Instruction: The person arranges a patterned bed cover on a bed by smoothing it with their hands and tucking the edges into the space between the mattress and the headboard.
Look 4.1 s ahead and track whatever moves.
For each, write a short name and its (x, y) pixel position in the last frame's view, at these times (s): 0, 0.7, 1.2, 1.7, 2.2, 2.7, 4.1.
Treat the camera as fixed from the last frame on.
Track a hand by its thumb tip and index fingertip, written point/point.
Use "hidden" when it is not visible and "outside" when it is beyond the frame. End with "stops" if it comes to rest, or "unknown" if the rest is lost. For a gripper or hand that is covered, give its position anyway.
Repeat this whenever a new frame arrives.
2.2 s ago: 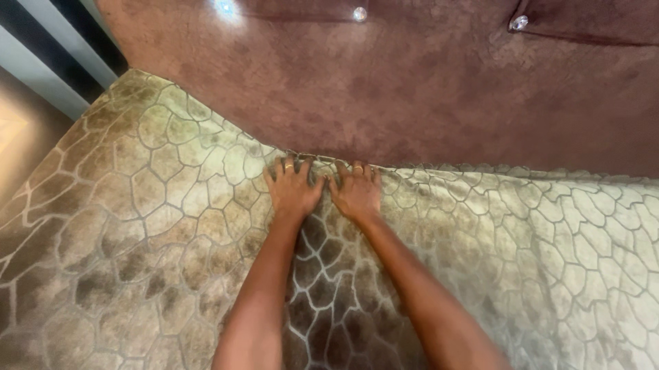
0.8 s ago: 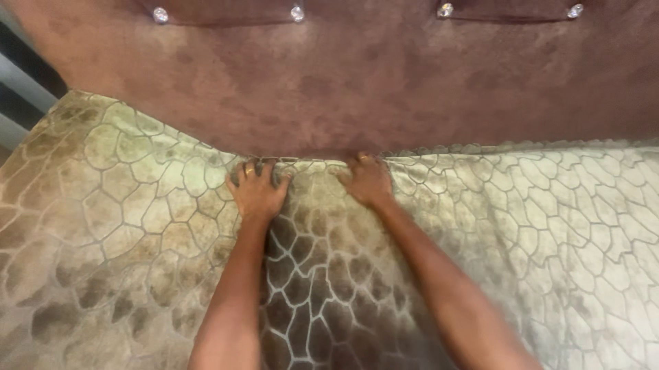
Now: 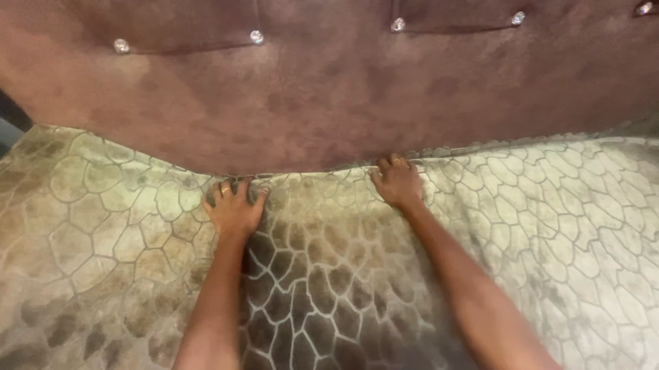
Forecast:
green stone-patterned bed cover: (329, 262) (357, 253) (368, 249) (384, 255) (382, 243) (373, 238) (378, 223)
left hand: (266, 192)/(246, 177) (364, 192)/(354, 169) (367, 190)/(353, 168) (367, 188)/(354, 168) (368, 178)/(351, 167) (367, 175)/(351, 164) (368, 171)/(362, 152)

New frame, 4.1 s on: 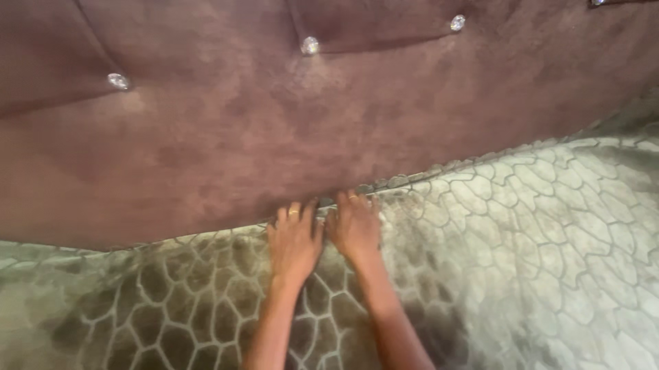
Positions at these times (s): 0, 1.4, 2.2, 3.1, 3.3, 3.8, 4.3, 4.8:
green stone-patterned bed cover: (340, 288) (364, 293) (380, 315) (421, 363) outside outside outside outside
left hand: (322, 222)/(312, 198) (331, 223)/(323, 202) (333, 224)/(325, 205) (359, 269)/(350, 238) (391, 307)/(384, 268) outside outside outside
right hand: (331, 213)/(339, 194) (348, 203)/(355, 187) (362, 231)/(362, 207) (375, 285)/(381, 247) (398, 316)/(401, 275) outside/(436, 369) outside outside

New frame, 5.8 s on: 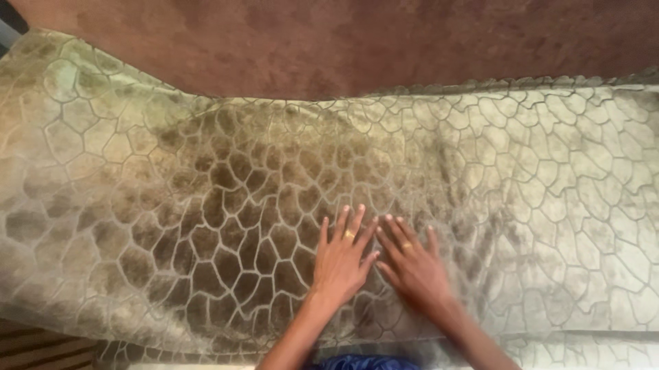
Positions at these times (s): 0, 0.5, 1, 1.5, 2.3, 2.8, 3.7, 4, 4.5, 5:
green stone-patterned bed cover: (340, 216) (361, 215) (374, 200) (387, 190) (391, 183) (391, 184) (393, 181) (401, 176) (414, 166) (435, 166)
left hand: (375, 251)/(373, 215) (367, 193)/(364, 165) (385, 139)/(382, 115) (395, 117)/(391, 96) (398, 109)/(391, 87) (394, 107)/(390, 92) (397, 102)/(395, 89) (398, 99)/(403, 87) (400, 99)/(405, 86) (436, 100)/(442, 83)
right hand: (378, 265)/(378, 227) (372, 200)/(373, 171) (390, 141)/(397, 120) (398, 117)/(405, 97) (399, 108)/(408, 92) (400, 105)/(408, 94) (402, 99)/(412, 88) (408, 98)/(420, 88) (451, 88)/(465, 76) (450, 86)/(462, 79)

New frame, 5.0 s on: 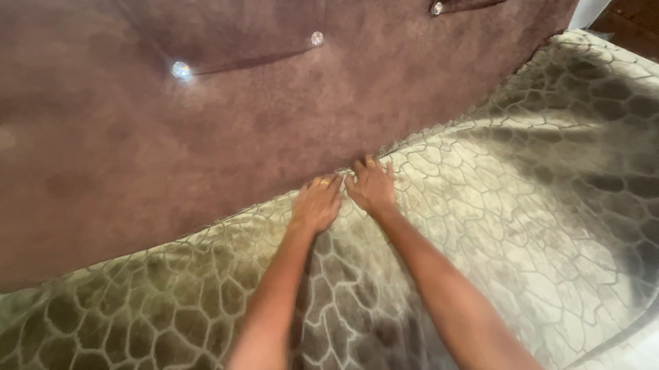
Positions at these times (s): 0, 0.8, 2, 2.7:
green stone-patterned bed cover: (366, 262) (375, 260) stops
left hand: (339, 196)/(339, 176) (344, 181)/(343, 172) (347, 180)/(342, 172) (351, 180)/(339, 168)
right hand: (348, 176)/(356, 164) (352, 172)/(361, 161) (347, 173)/(365, 153) (360, 161)/(370, 149)

